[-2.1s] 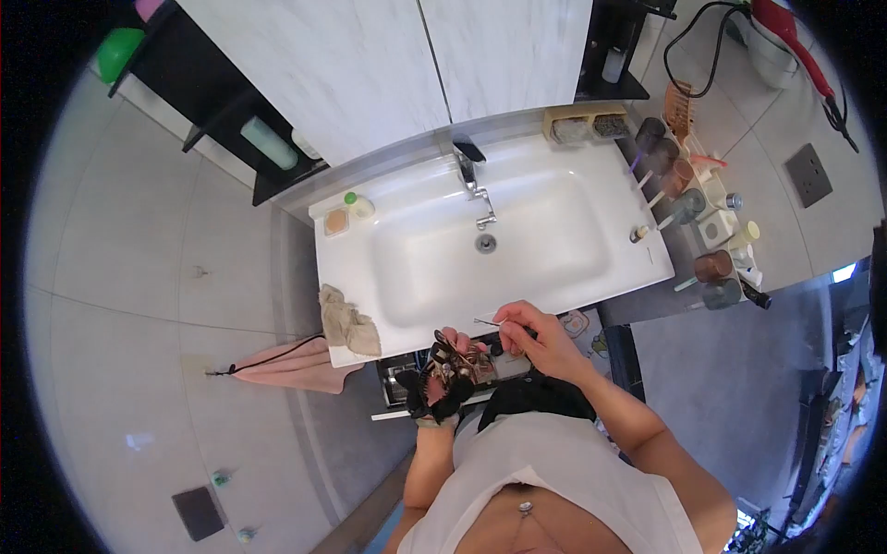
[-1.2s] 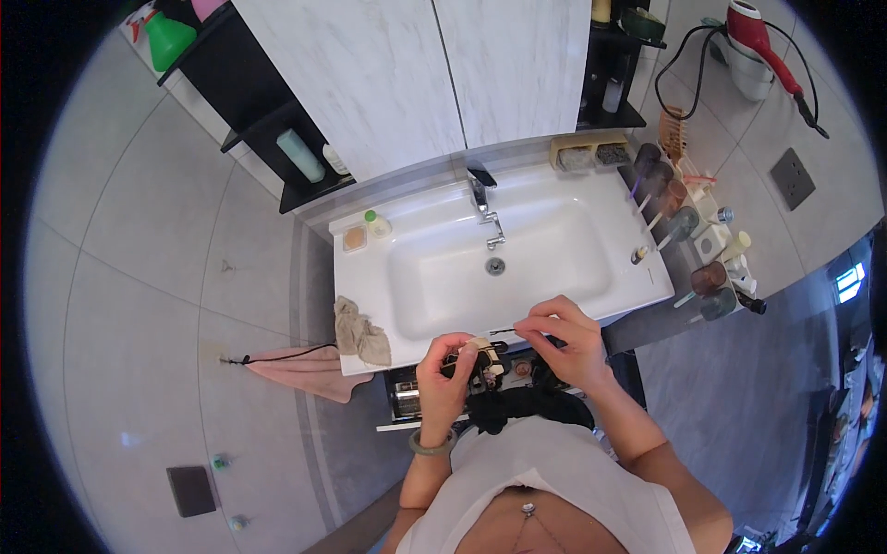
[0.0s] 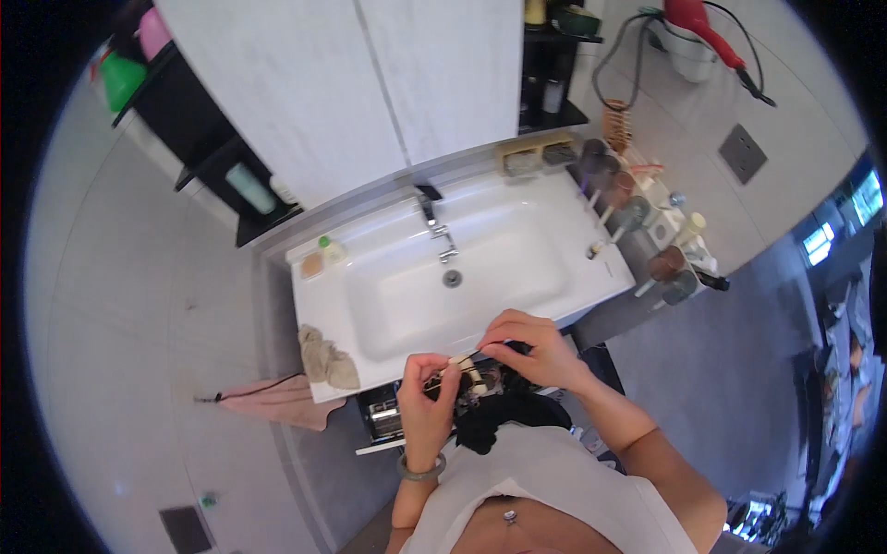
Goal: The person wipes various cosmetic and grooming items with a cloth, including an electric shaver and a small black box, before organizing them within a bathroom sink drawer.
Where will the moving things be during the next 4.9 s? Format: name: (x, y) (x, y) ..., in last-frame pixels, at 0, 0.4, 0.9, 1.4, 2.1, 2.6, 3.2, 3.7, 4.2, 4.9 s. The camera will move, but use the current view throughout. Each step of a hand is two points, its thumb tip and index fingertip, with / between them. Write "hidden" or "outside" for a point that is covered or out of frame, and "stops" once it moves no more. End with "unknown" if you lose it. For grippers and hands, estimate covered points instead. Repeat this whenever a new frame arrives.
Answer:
bunch of hair clips with black flower clip: (470, 392) (480, 383) (465, 373) (468, 374) (462, 373) (460, 373) (463, 373) (467, 376) (469, 381) (485, 397)
thin hairpin: hidden hidden (611, 273) (584, 287) (486, 337) (474, 336) (485, 336) (495, 346) (479, 347) hidden
left hand: (452, 366)/(446, 367) (461, 359)/(458, 355) (446, 358)/(449, 355) (447, 353)/(447, 346) (440, 348)/(438, 339) (442, 350)/(439, 340) (440, 350)/(439, 342) (445, 354)/(444, 344) (450, 360)/(449, 349) (455, 370)/(470, 359)
right hand: (490, 352)/(486, 344) (502, 351)/(495, 341) (610, 281)/(616, 279) (523, 312)/(515, 307) (505, 335)/(496, 327) (498, 334)/(493, 328) (504, 333)/(501, 317) (506, 335)/(511, 323) (489, 338)/(506, 329) (500, 363)/(504, 370)

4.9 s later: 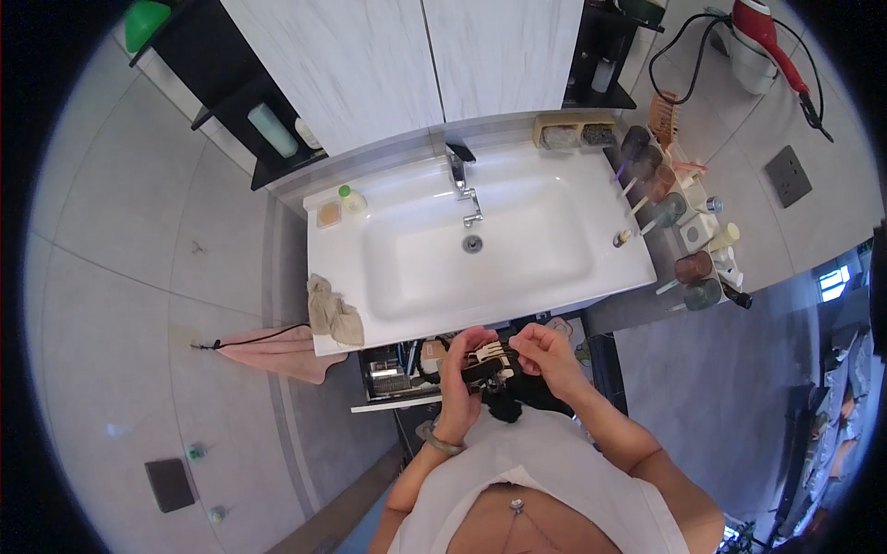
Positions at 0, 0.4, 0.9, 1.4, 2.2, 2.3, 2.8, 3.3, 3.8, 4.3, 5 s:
bunch of hair clips with black flower clip: (493, 374) (508, 389) (526, 396) (543, 392) (502, 382) (480, 379) (428, 421) (416, 451) (433, 447) (440, 447) (451, 444)
thin hairpin: hidden hidden hidden hidden hidden hidden hidden hidden (461, 412) (462, 430) (466, 428)
left hand: (466, 342)/(483, 332) (512, 379)/(509, 358) (531, 385)/(528, 368) (546, 377)/(546, 367) (494, 360)/(490, 352) (470, 360)/(470, 350) (414, 407)/(417, 399) (401, 438)/(407, 429) (420, 433)/(425, 416) (429, 429)/(429, 416) (448, 436)/(444, 422)
right hand: (514, 341)/(517, 349) (527, 356)/(531, 363) (546, 364)/(549, 366) (556, 364)/(556, 358) (527, 361)/(515, 353) (519, 358)/(510, 350) (492, 372)/(494, 366) (497, 368)/(496, 362) (471, 413)/(465, 408) (471, 433)/(470, 428) (480, 428)/(475, 421)

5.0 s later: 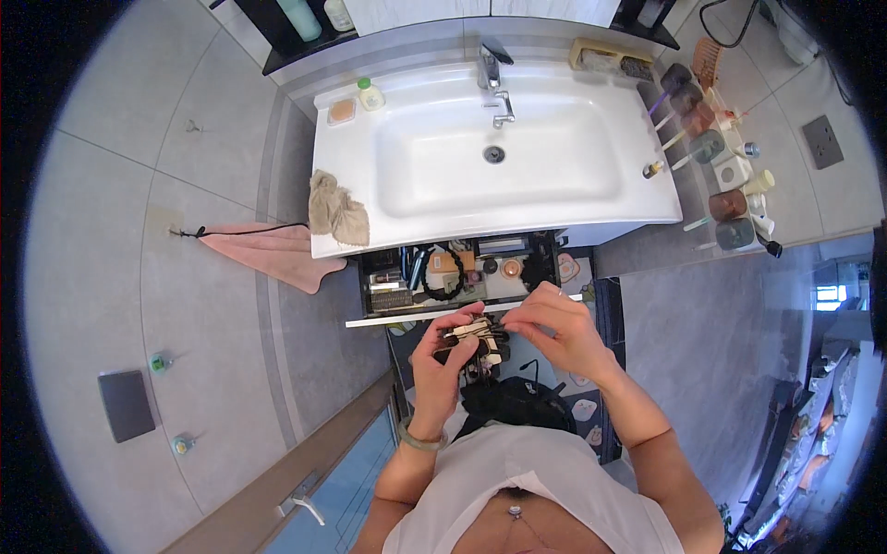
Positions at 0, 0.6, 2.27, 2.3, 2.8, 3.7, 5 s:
bunch of hair clips with black flower clip: (475, 350) (481, 349) (506, 289) stops
left hand: (473, 339)/(468, 321) (479, 338)/(476, 319) (472, 348)/(472, 338) stops
right hand: (515, 329)/(512, 318) (525, 327)/(524, 317) (510, 302)/(502, 288) (511, 305)/(502, 293) (509, 294)/(498, 293) (516, 287)/(515, 277) (524, 290)/(520, 281)

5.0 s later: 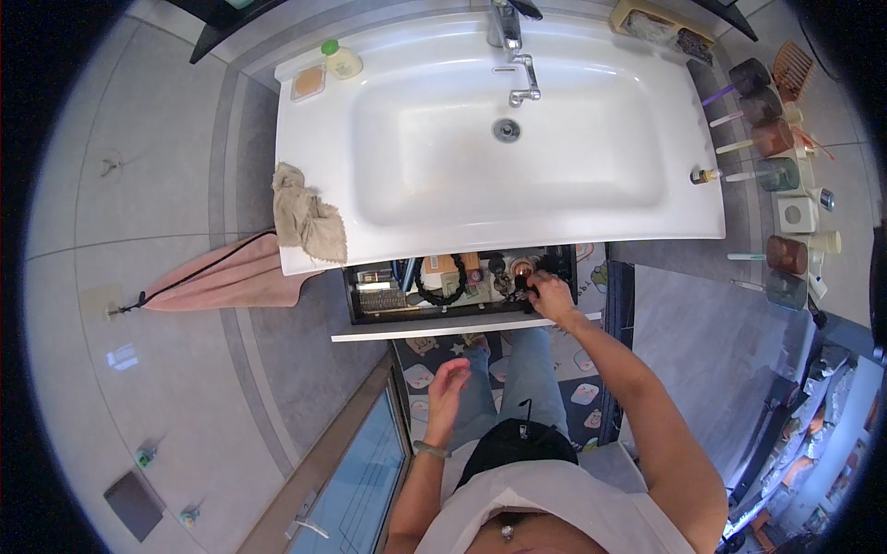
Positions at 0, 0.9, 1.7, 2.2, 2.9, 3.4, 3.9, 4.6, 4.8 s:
bunch of hair clips with black flower clip: (513, 287) (527, 308) (538, 351) (500, 330) (429, 244) (435, 284) (420, 312) (376, 324) (341, 353)
left hand: (461, 371)/(465, 363) (522, 333)/(508, 325) (490, 398)/(467, 380) (359, 403)/(396, 260) (501, 350)/(410, 269) (444, 387)/(374, 298) (348, 396)/(340, 295) (266, 371)/(288, 299) (243, 389)/(267, 307)
right hand: (535, 295)/(530, 284) (558, 278)/(549, 279) (624, 298)/(589, 299) (593, 262)/(578, 272) (466, 171)/(452, 149) (575, 187)/(506, 182) (598, 221)/(570, 179) (498, 368)/(490, 279) (474, 400)/(456, 327)

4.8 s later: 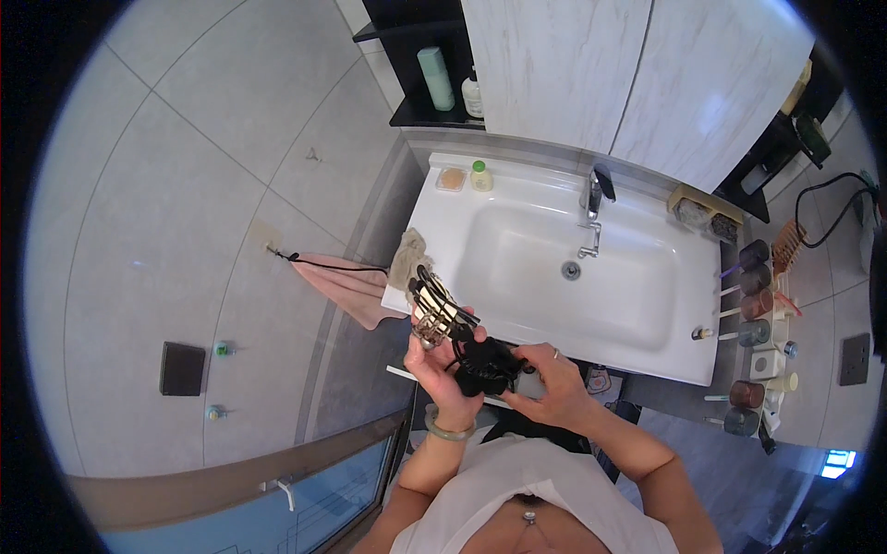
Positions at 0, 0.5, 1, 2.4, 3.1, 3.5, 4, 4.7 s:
bunch of hair clips with black flower clip: (464, 341) (473, 331) (521, 315) (611, 337) (612, 353) (588, 330) (588, 363) (539, 386)
left hand: (408, 335)/(444, 307) (420, 328)/(447, 292) (484, 335)/(452, 284) (619, 382)/(603, 298) (585, 394)/(593, 321) (569, 367)/(561, 296) (543, 368)/(538, 316) (517, 387)/(511, 387)
right hand: (507, 394)/(515, 350) (524, 381)/(534, 352) (584, 316)/(583, 311) (601, 373)/(601, 333) (606, 386)/(616, 320) (571, 371)/(597, 309) (581, 402)/(602, 331) (577, 399)/(574, 395)

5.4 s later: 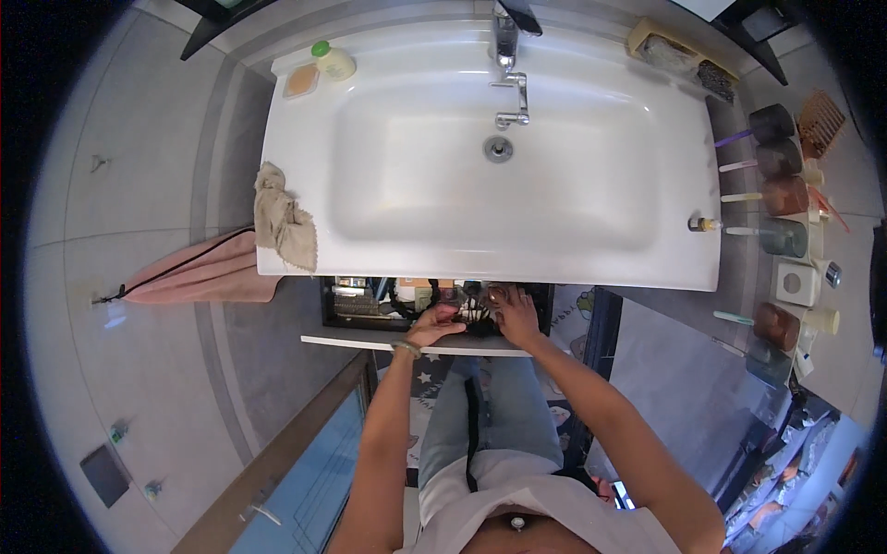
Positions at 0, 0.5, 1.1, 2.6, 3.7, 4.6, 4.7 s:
bunch of hair clips with black flower clip: (478, 309) (488, 307) (507, 310) (529, 304) stops
small orange bottle with shiny cap: (496, 295) (527, 304) (526, 312) (479, 291) stops
black braided headband: (413, 299) (413, 299) (413, 299) (414, 298) (442, 302) hidden hidden
blue electric shaver: (383, 289) (383, 289) (383, 289) (383, 289) (383, 289) (395, 299) (393, 305)
left hand: (463, 327)/(458, 312) (480, 325)/(475, 307) (488, 321)/(496, 294) (421, 330)/(424, 317) (409, 307)/(410, 305) (409, 310)/(399, 323) (410, 322)/(403, 339)
right hand: (500, 315)/(493, 291) (531, 318)/(543, 293) (528, 325)/(542, 300) (485, 308)/(476, 285) (459, 301)/(453, 310) (458, 304)/(467, 295) (451, 322)/(457, 313)

